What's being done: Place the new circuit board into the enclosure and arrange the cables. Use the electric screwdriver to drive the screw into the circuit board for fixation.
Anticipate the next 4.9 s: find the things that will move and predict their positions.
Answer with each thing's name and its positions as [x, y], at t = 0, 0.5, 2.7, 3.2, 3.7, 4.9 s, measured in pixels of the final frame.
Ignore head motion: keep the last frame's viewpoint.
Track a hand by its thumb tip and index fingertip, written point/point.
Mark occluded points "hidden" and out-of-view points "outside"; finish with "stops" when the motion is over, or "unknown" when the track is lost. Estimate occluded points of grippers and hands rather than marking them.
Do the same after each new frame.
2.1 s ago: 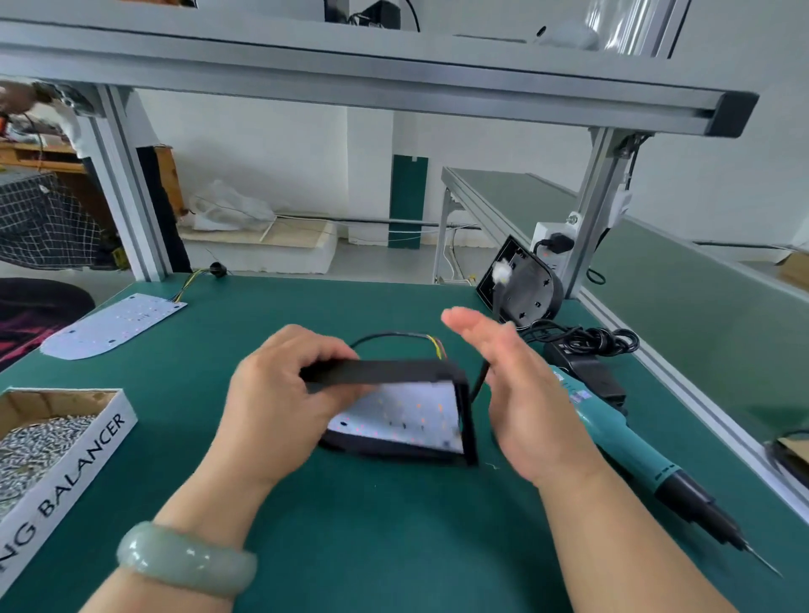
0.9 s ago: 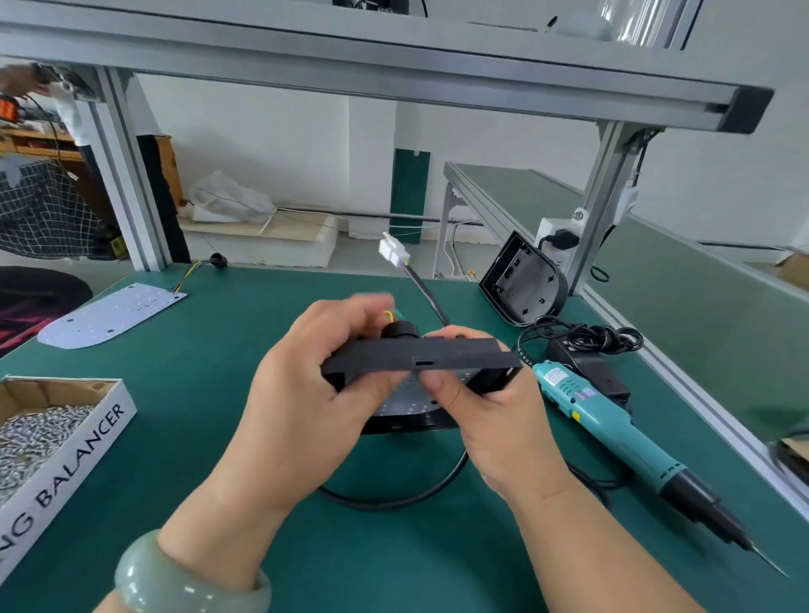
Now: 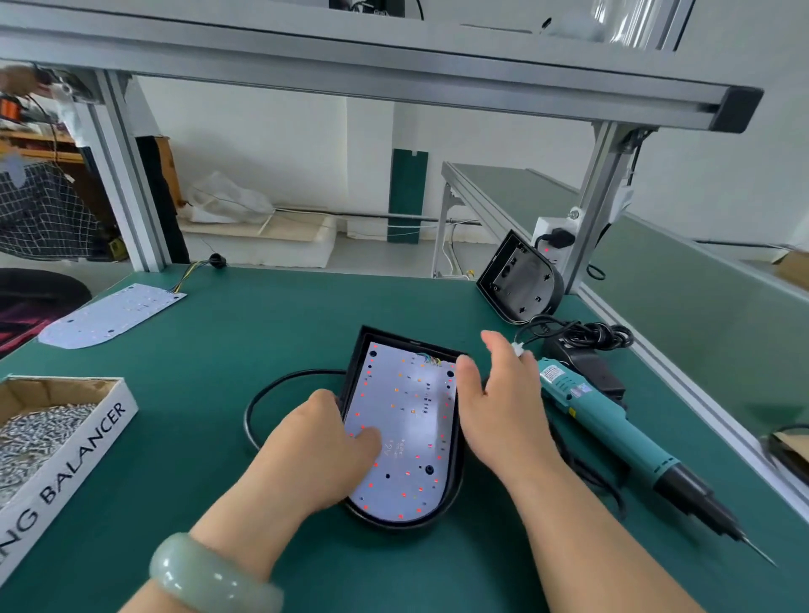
teal electric screwdriver: [628, 445] [628, 445] [694, 326] [635, 356] [638, 375] [620, 368]
small silver screw: hidden hidden hidden hidden [423, 405] [424, 430]
left hand: [368, 421]/[342, 428] [369, 438]/[367, 441] unknown
right hand: [460, 353]/[479, 328] [443, 403]/[434, 395] [708, 285]/[673, 247] [638, 312]/[592, 315] [624, 309]/[616, 335] [584, 313]/[583, 337]

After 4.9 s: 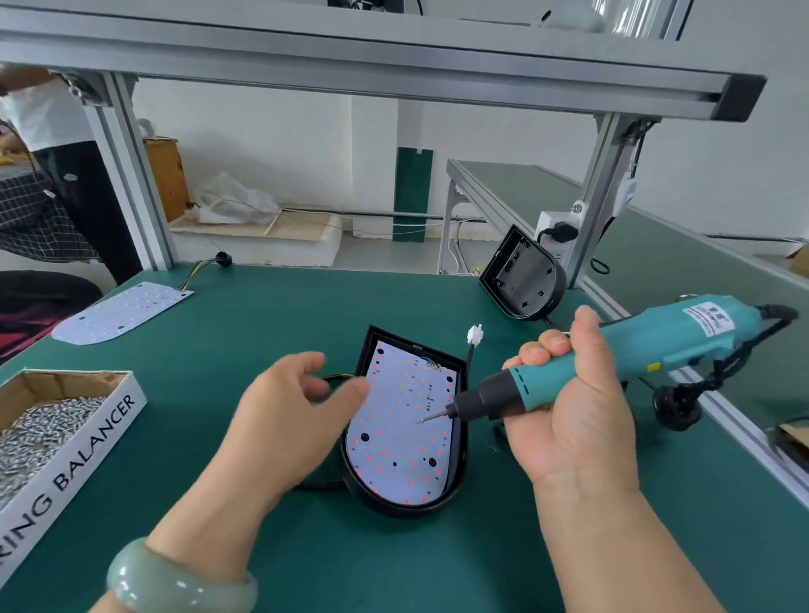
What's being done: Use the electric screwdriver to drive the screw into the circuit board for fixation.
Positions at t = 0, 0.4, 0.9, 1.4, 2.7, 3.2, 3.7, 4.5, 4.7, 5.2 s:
teal electric screwdriver: [613, 354] [571, 351] [554, 335] [521, 307] [601, 329] [597, 345] [601, 346] [622, 352] [642, 356] [645, 361]
small silver screw: [423, 420] [408, 458] [399, 462] [395, 466] hidden hidden hidden hidden hidden hidden
left hand: [361, 377]/[327, 349] [381, 436]/[352, 433] [381, 431]/[349, 434] [379, 432]/[344, 428] [370, 373]/[326, 371] unknown
right hand: [581, 303]/[580, 327] [512, 322]/[528, 331] [485, 322]/[499, 319] [434, 331]/[453, 332] [529, 310]/[533, 293] [553, 317]/[550, 307] [554, 316]/[556, 309] [577, 311]/[577, 311] [600, 310]/[600, 320] [602, 315]/[606, 325]

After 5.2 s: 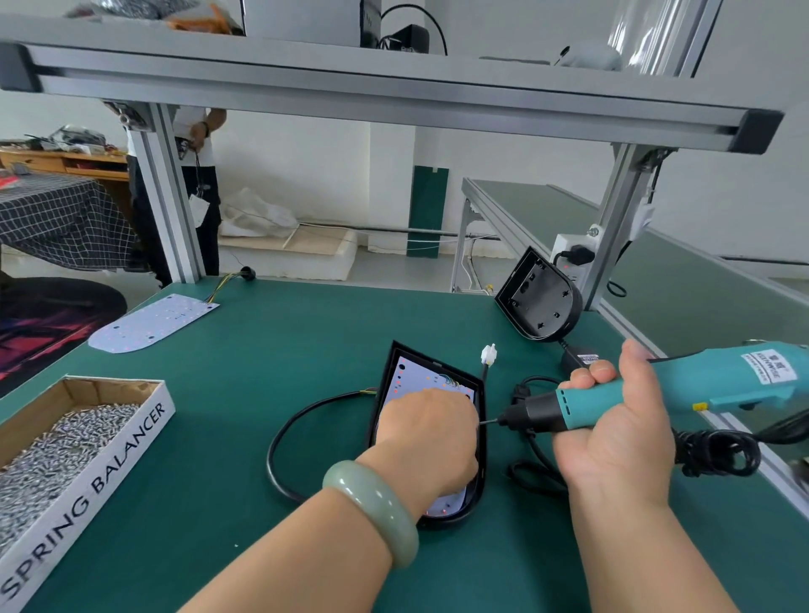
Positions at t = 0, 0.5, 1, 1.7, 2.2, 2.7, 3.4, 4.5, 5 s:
black enclosure with fitted circuit board: [426, 382] [426, 382] [426, 382] [426, 382] [426, 382] [429, 438] [430, 436] [436, 435] [436, 435]
teal electric screwdriver: [664, 388] [668, 391] [655, 397] [650, 397] [651, 400] [664, 358] [583, 313] [630, 384] [616, 383]
left hand: [452, 435]/[459, 431] [434, 390]/[441, 393] [453, 393]/[463, 392] [463, 402]/[453, 385] [482, 404]/[469, 379] [411, 414]/[404, 406] [405, 437]/[395, 436] [367, 361]/[330, 341] unknown
right hand: [620, 341]/[624, 351] [636, 340]/[637, 352] [652, 341]/[636, 349] [637, 344]/[627, 351] [644, 345]/[627, 353] [620, 310]/[623, 323] [529, 298]/[547, 302] [595, 332]/[591, 348] [577, 336]/[582, 352]

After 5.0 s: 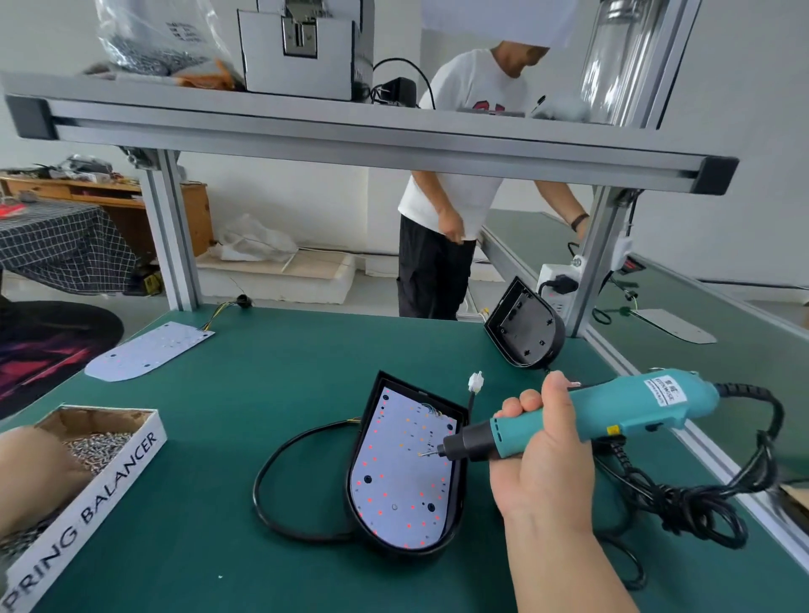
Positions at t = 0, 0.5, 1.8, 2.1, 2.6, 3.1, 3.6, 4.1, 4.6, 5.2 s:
teal electric screwdriver: [588, 413] [588, 416] [574, 422] [573, 422] [570, 422] [599, 422] [541, 339] [499, 319] [481, 310] [555, 315]
small silver screw: hidden hidden [415, 428] [416, 431] [419, 433] [420, 425] [393, 406] [384, 412] [381, 412] hidden
right hand: [551, 368]/[555, 383] [549, 368]/[554, 384] [576, 370]/[563, 381] [578, 371]/[562, 381] [564, 371]/[555, 387] [573, 366]/[571, 384] [483, 311]/[494, 318] [440, 306]/[453, 310] [418, 310]/[435, 320] [533, 272]/[520, 302]

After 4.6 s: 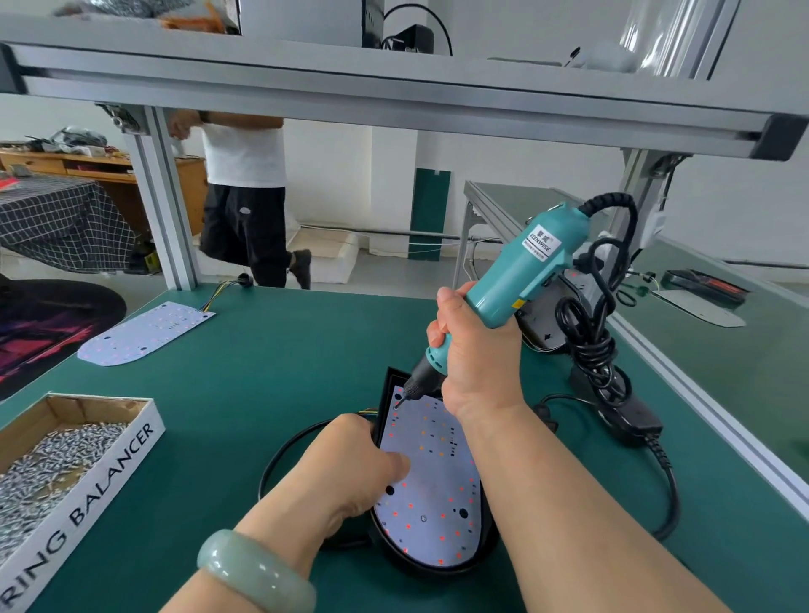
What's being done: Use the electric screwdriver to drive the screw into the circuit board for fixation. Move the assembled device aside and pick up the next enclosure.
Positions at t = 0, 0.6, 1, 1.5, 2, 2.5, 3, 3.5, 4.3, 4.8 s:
black enclosure with fitted circuit board: [432, 474] [431, 470] [431, 470] [426, 472] [410, 462] [431, 451] hidden hidden hidden hidden
teal electric screwdriver: [503, 291] [588, 296] [639, 415] [596, 433] [641, 483] stops
left hand: [398, 454]/[391, 460] [396, 453]/[396, 464] [394, 452]/[396, 463] [393, 427]/[367, 458] [362, 433]/[346, 460] [388, 395]/[369, 425] unknown
right hand: [439, 292]/[459, 303] [573, 248]/[556, 283] [617, 425]/[631, 423] [573, 429]/[585, 419] [507, 433]/[499, 416] [469, 437]/[451, 423] unknown

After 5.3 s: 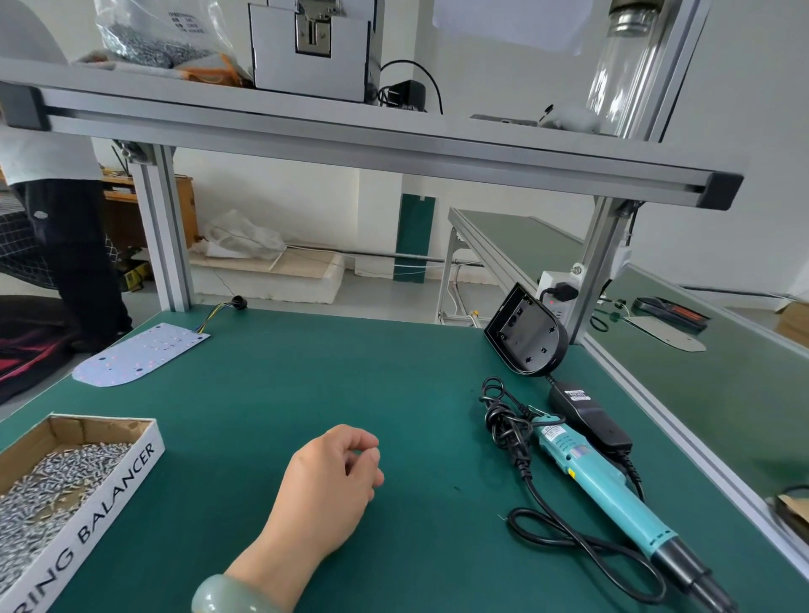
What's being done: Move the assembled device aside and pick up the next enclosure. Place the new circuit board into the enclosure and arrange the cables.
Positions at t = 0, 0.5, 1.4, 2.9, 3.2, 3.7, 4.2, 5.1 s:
empty black enclosure: [526, 331] [526, 331] [462, 332] [441, 371] [458, 387] [455, 400] [453, 408] [413, 449]
white circuit board with wires: [139, 354] [139, 354] [139, 354] [250, 387] [306, 445] [284, 453] [276, 408] [256, 472]

